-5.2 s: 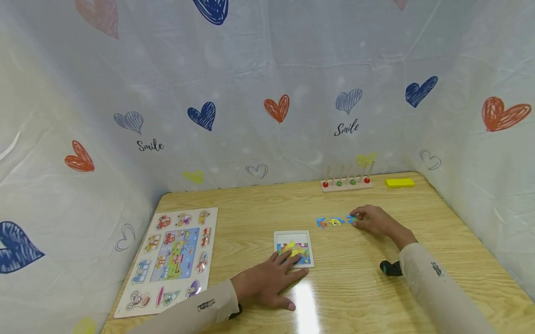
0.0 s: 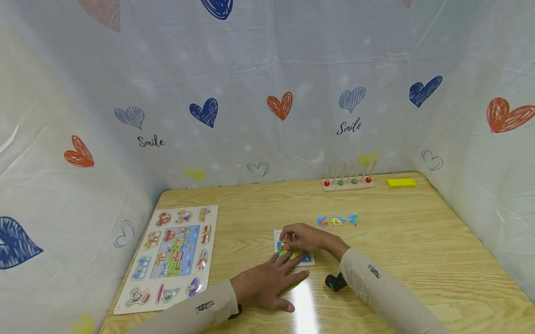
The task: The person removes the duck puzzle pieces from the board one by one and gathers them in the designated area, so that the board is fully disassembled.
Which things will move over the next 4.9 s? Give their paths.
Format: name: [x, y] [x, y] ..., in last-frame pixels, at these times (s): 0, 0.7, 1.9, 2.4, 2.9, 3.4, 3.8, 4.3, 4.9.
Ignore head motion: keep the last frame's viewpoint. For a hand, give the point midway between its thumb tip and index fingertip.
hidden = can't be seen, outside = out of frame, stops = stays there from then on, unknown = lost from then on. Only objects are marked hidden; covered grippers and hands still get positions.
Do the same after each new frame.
blue and orange puzzle piece: [283, 246] [282, 246] [287, 241] [297, 238] [305, 238] [316, 239] [321, 239] [326, 238] [326, 234]
right hand: [281, 247] [282, 249] [284, 238] [294, 238] [303, 236] [313, 238] [319, 240] [324, 240] [326, 237]

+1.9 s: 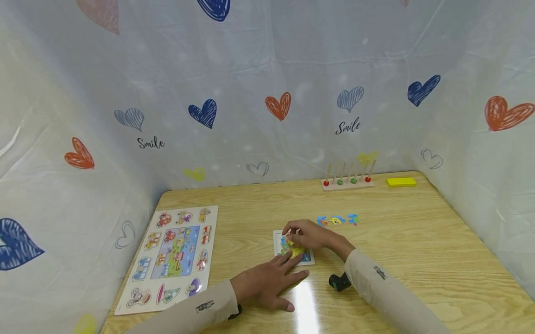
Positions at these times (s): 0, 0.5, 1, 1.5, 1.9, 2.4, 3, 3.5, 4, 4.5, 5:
blue and orange puzzle piece: [287, 241] [297, 238] [304, 237] [316, 238] [321, 239] [325, 237] [325, 234] [324, 234] [321, 234] hidden hidden
right hand: [284, 238] [294, 237] [302, 235] [313, 238] [319, 240] [323, 240] [325, 237] [326, 238] [318, 235] [297, 243] [294, 244]

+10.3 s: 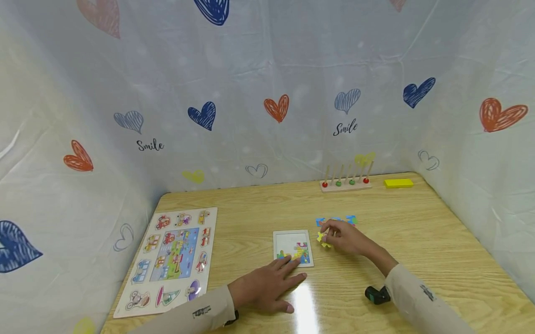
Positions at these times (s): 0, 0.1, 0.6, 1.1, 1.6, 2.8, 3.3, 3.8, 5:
yellow puzzle piece: [323, 238] [326, 239] [340, 240] [340, 236] [339, 235] hidden [339, 234] stops
right hand: [320, 237] [323, 237] [338, 238] [338, 234] [337, 236] [313, 242] [302, 247] stops

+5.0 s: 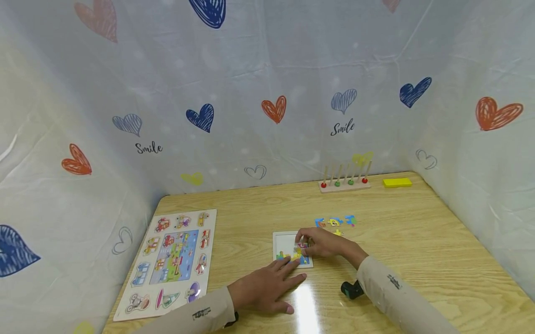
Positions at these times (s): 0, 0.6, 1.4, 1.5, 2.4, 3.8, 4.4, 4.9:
pink and yellow puzzle piece: [301, 247] [301, 246] [309, 241] [311, 241] [328, 239] [354, 235] stops
right hand: [297, 249] [297, 246] [304, 241] [306, 240] [323, 237] [351, 233] [350, 231] [339, 232]

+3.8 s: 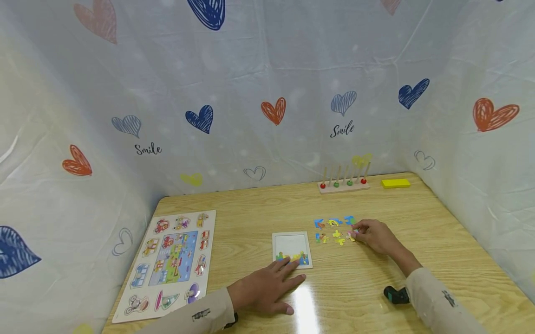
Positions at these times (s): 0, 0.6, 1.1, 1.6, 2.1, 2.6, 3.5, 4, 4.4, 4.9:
right hand: [350, 233] [350, 231] [338, 232] [315, 239] [294, 247] [284, 252] [281, 257] stops

